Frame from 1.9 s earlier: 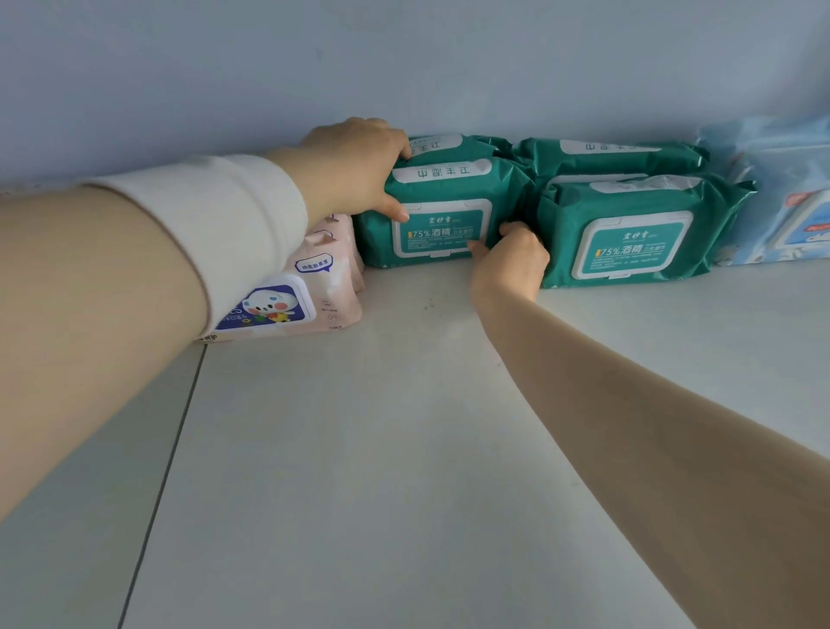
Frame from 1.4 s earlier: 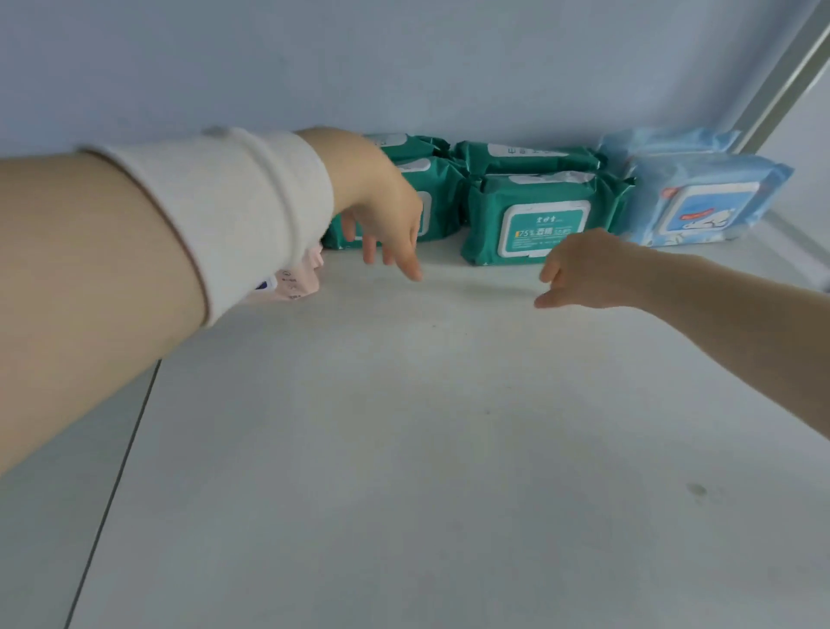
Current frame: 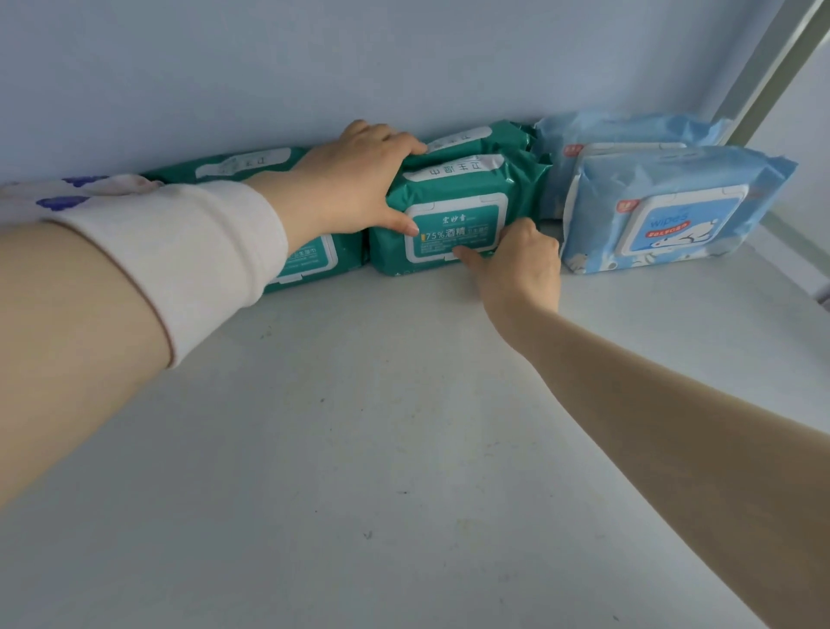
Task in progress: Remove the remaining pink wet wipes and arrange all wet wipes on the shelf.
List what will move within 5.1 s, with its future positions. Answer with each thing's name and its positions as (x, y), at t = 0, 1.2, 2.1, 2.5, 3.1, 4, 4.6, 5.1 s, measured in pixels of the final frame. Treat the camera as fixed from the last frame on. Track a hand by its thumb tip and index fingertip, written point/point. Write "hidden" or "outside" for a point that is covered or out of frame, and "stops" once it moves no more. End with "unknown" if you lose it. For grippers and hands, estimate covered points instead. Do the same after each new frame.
green wet wipes pack: (296, 246) (275, 241) (296, 265) stops
green wet wipes pack: (454, 214) (464, 217) (448, 216) (441, 214) (461, 217) (498, 222) stops
light blue wet wipes pack: (674, 211) (674, 211) (674, 211) (674, 211) (674, 211) (612, 199) stops
left hand: (418, 235)/(421, 142) (325, 255)/(315, 172) (414, 233)/(416, 151) (407, 236)/(406, 147) (564, 319)/(526, 294) (597, 218)/(617, 119) (617, 221)/(598, 118) (593, 223)/(571, 140)
right hand: (459, 243)/(499, 242) (434, 228)/(429, 146) (483, 239)/(527, 223) (472, 253)/(499, 232) (753, 346)/(788, 300) (618, 232)/(736, 119) (621, 224)/(641, 168) (627, 233)/(669, 186)

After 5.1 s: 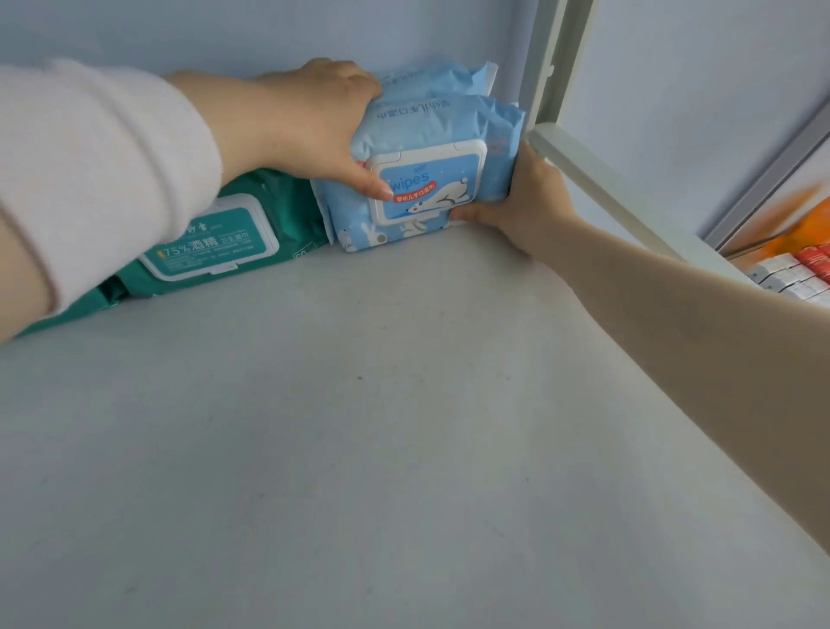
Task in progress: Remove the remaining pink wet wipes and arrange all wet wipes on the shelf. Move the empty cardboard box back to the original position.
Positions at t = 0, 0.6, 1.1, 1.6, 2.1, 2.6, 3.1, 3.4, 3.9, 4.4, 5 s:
left hand: (390, 207)/(364, 113) (442, 502)/(436, 395) unknown
right hand: (445, 212)/(487, 156) (529, 604)/(604, 472) unknown

